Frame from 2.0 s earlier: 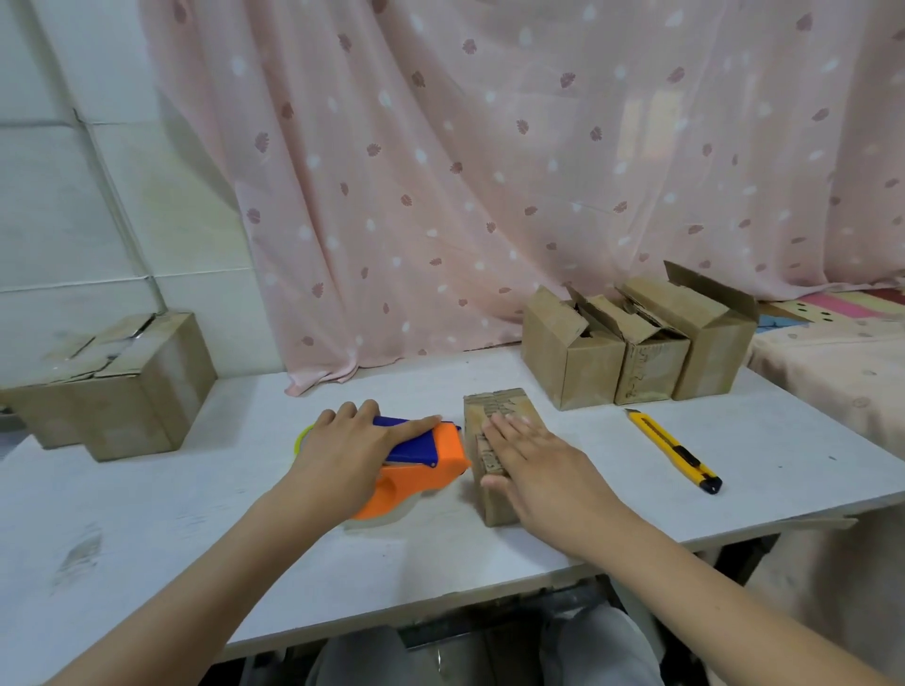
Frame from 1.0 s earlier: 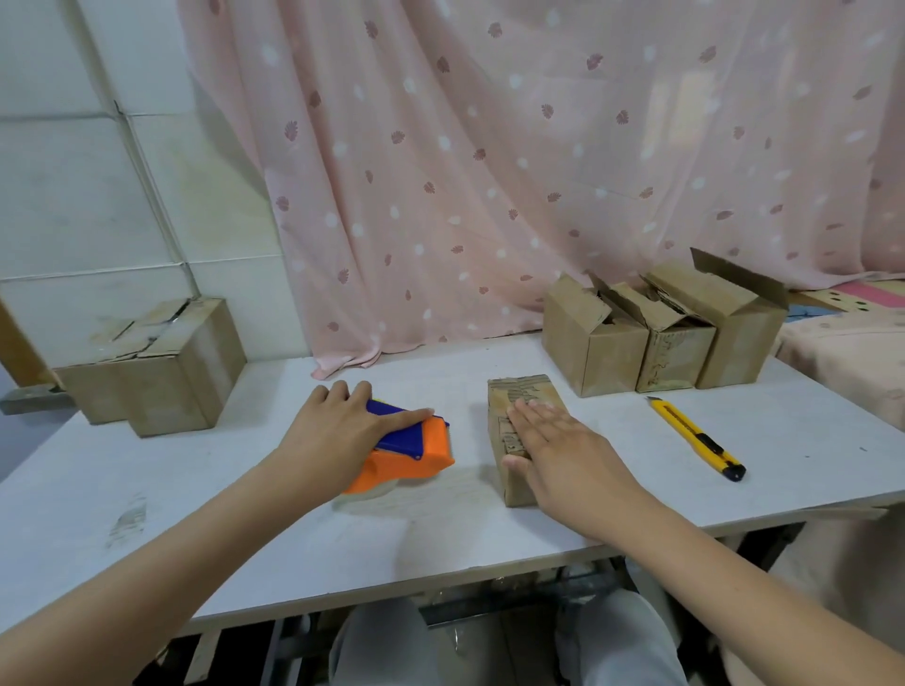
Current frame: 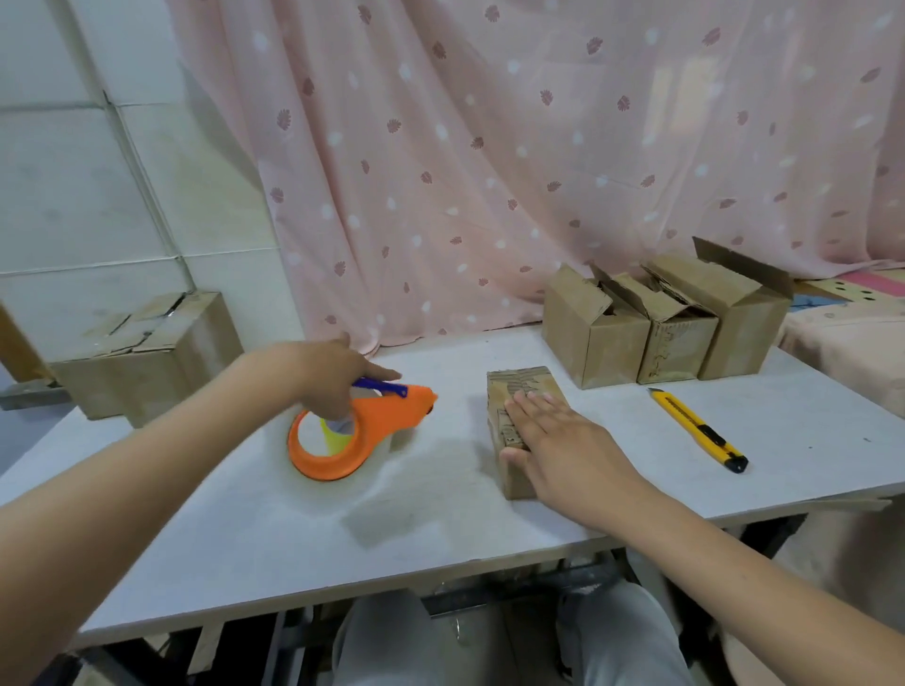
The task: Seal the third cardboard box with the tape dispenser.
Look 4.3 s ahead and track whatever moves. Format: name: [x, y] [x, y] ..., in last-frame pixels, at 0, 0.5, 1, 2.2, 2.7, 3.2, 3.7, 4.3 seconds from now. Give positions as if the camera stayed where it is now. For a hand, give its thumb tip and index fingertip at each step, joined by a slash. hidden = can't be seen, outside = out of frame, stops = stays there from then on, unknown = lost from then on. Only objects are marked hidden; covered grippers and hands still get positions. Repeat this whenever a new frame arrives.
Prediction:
orange and blue tape dispenser: [351, 429] [287, 438] [263, 428] [451, 442] [435, 436] stops
small closed cardboard box: [526, 431] [526, 431] [526, 431] [561, 420] [577, 419] stops
left hand: [350, 409]/[409, 373] [255, 432]/[235, 435] [228, 423]/[207, 428] [435, 399]/[436, 390] [531, 400]/[544, 366] [552, 405]/[546, 363] [546, 427]/[543, 397] [553, 436]/[543, 406]
right hand: [499, 441]/[519, 415] [501, 434]/[507, 381] [497, 435]/[505, 383] [548, 423]/[547, 373] [568, 421]/[565, 372] [578, 426]/[576, 372] [568, 429]/[566, 375] [568, 430]/[569, 375]

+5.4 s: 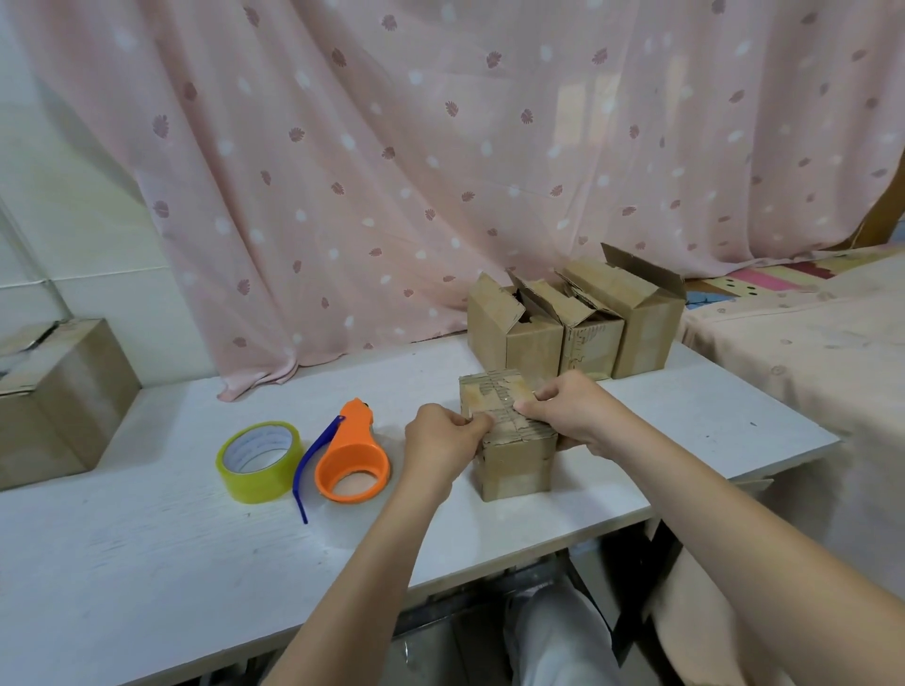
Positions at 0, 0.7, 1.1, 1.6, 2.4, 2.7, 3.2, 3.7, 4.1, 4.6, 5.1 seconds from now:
orange and blue tape dispenser: [351, 467] [351, 467] [351, 467] [351, 467] [355, 468] [366, 456] [368, 418] [386, 411] [389, 406] [396, 402] [389, 415]
small closed cardboard box: [508, 436] [507, 437] [506, 438] [503, 434] [489, 436] [477, 443] [486, 449] stops
left hand: [488, 409]/[479, 442] [491, 418]/[470, 425] [496, 404]/[470, 421] [479, 404]/[467, 428] [318, 464]/[312, 457] [354, 444]/[321, 424] [350, 444]/[342, 383] [367, 438]/[364, 376] [369, 431]/[369, 370] [356, 417]/[379, 363] [341, 422]/[368, 373]
right hand: [512, 405]/[523, 416] [500, 405]/[523, 419] [512, 401]/[526, 414] [488, 401]/[524, 416] [476, 454]/[477, 392] [462, 463]/[461, 400] [454, 360]/[447, 384] [443, 362]/[438, 375] [449, 380]/[447, 382] [470, 377]/[472, 376] [523, 383]/[528, 382]

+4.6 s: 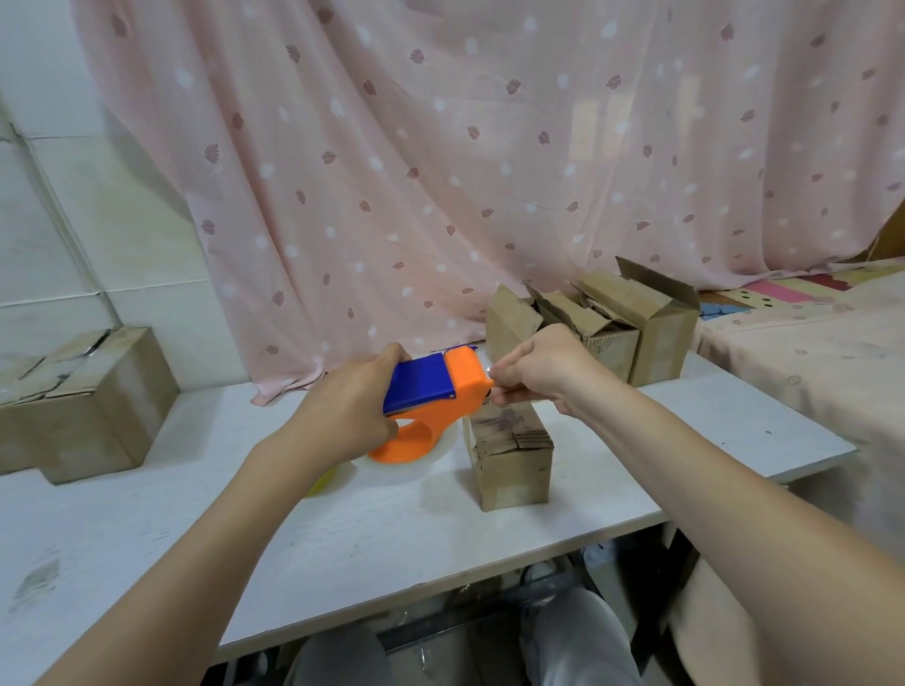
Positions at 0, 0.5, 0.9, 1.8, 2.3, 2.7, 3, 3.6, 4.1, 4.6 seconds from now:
orange and blue tape dispenser: [424, 405] [417, 416] [415, 426] [417, 451] [420, 453] [420, 454] [414, 454] [393, 465] [390, 465] [385, 460]
small closed cardboard box: [509, 451] [509, 451] [509, 451] [509, 451] [507, 445] [498, 442] [498, 444] [498, 448] [497, 452] [483, 446]
left hand: [387, 418]/[408, 368] [374, 422]/[398, 377] [369, 423]/[393, 387] [388, 429]/[442, 376] [400, 433]/[447, 382] [396, 439]/[442, 382] [380, 456]/[438, 390] [356, 485]/[417, 418] [376, 443]/[427, 392] [346, 482]/[401, 397]
right hand: [494, 382]/[495, 380] [543, 388]/[548, 387] [564, 389]/[567, 389] [558, 428]/[569, 423] [542, 433]/[577, 444] [478, 453]/[484, 409] [487, 440]/[505, 461] [480, 385]/[508, 421] [463, 424]/[493, 417] [466, 424]/[499, 424]

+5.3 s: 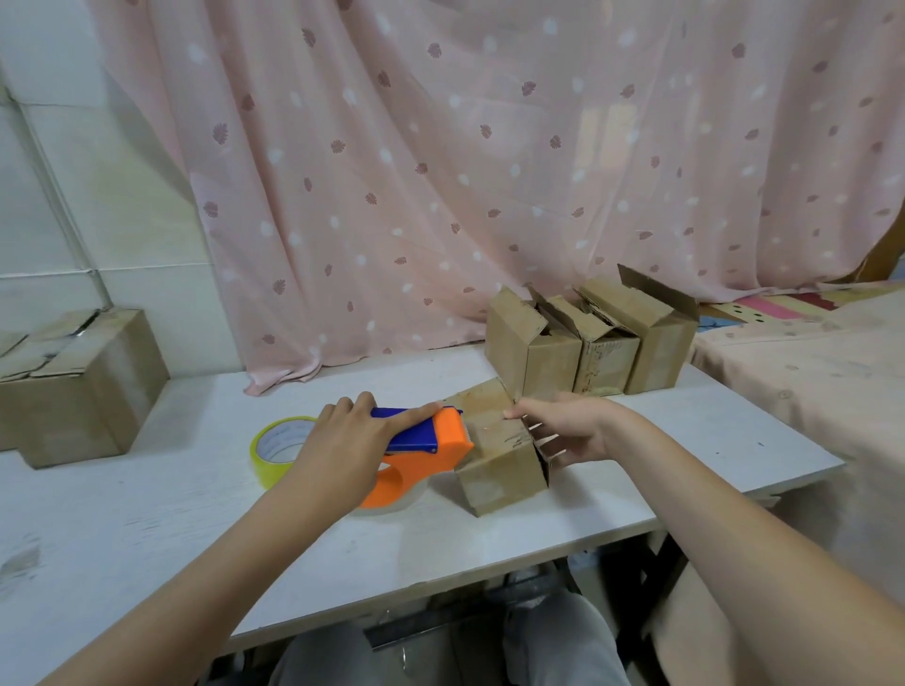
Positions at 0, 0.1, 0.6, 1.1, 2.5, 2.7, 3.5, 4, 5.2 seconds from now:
orange and blue tape dispenser: [407, 455] [410, 453] [433, 445] [432, 444] [390, 462] [390, 462] [388, 455] [398, 454] [408, 449]
left hand: [367, 462]/[428, 394] [384, 436]/[440, 382] [403, 435]/[463, 383] [389, 453]/[450, 389] [347, 477]/[408, 410] [360, 465]/[417, 405] [351, 479]/[407, 389] [355, 481]/[418, 388] [364, 457]/[427, 390]
right hand: [503, 419]/[516, 434] [502, 415]/[517, 434] [517, 436]/[490, 408] [485, 461]/[486, 404] [452, 435]/[491, 407] [450, 430]/[486, 402] [496, 419]/[510, 428] [501, 416]/[507, 440] [473, 451]/[495, 455]

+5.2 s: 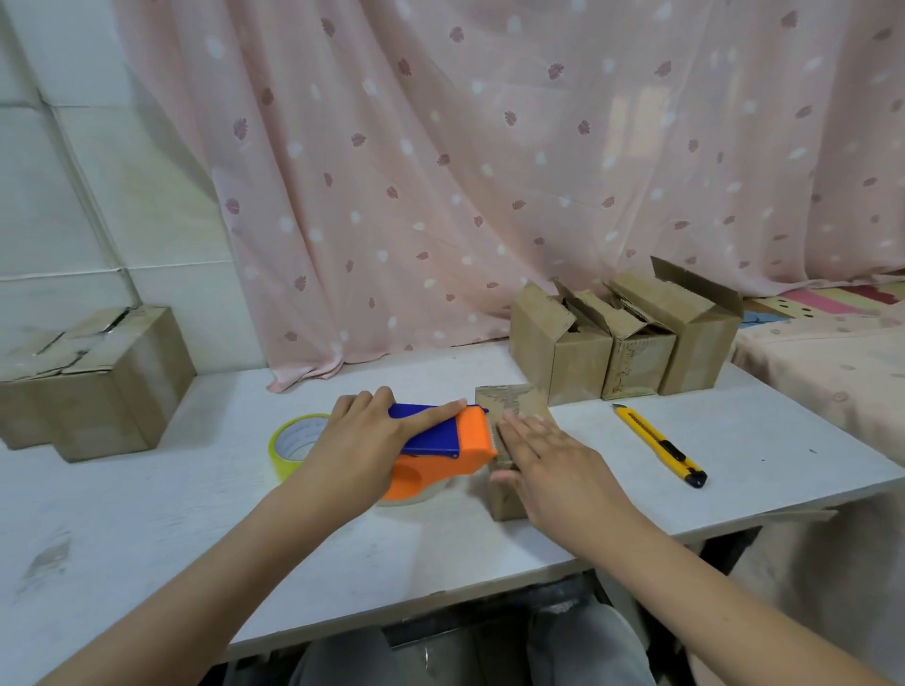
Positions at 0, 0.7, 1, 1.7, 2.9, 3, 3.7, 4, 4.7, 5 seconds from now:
orange and blue tape dispenser: [428, 451] [396, 465] [399, 465] [398, 465] [417, 458] [411, 458] [381, 469] [380, 468] [364, 470] [374, 466]
small closed cardboard box: [515, 451] [519, 455] [519, 456] [508, 449] [500, 456] [500, 456] [501, 460] [500, 461] [493, 452] [504, 450]
left hand: [384, 458]/[448, 390] [375, 450]/[436, 399] [380, 449]/[437, 396] [354, 486]/[419, 396] [382, 457]/[444, 397] [372, 458]/[437, 397] [354, 463]/[410, 405] [354, 458]/[407, 400] [355, 478]/[403, 425] [367, 474]/[408, 413]
right hand: [497, 454]/[520, 459] [480, 434]/[502, 410] [484, 425]/[510, 419] [512, 423]/[533, 432] [495, 496]/[509, 462] [498, 493]/[512, 469] [455, 453]/[494, 404] [461, 438]/[491, 413] [464, 427]/[494, 426] [493, 421]/[514, 435]

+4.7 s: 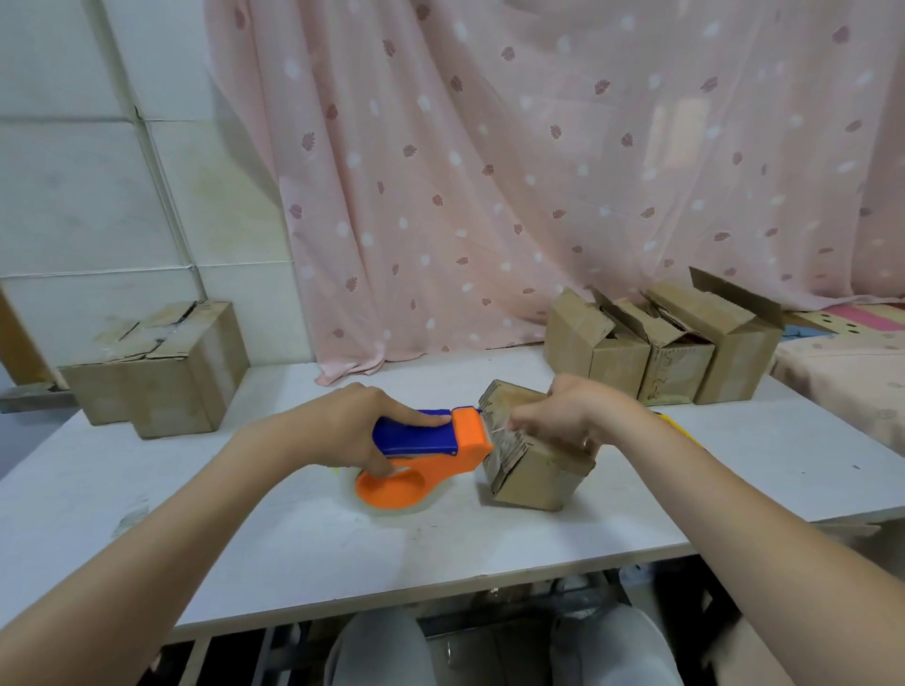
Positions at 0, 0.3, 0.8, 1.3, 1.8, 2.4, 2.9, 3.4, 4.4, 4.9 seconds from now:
orange and blue tape dispenser: [417, 457] [425, 454] [443, 455] [445, 455] [443, 454] [392, 463] [395, 462] [401, 457] [435, 456] [434, 458]
left hand: [407, 464]/[455, 416] [417, 461]/[458, 406] [426, 460]/[476, 410] [438, 463]/[482, 410] [431, 466]/[478, 410] [383, 469]/[431, 423] [390, 468]/[436, 424] [383, 469]/[435, 416] [433, 461]/[474, 417] [443, 466]/[480, 417]
right hand: [508, 422]/[535, 424] [535, 418]/[553, 434] [566, 430]/[558, 449] [553, 450]/[528, 415] [527, 460]/[534, 457] [516, 460]/[514, 423] [498, 441]/[529, 389] [511, 426]/[538, 428] [557, 423]/[567, 405] [517, 471]/[508, 408]

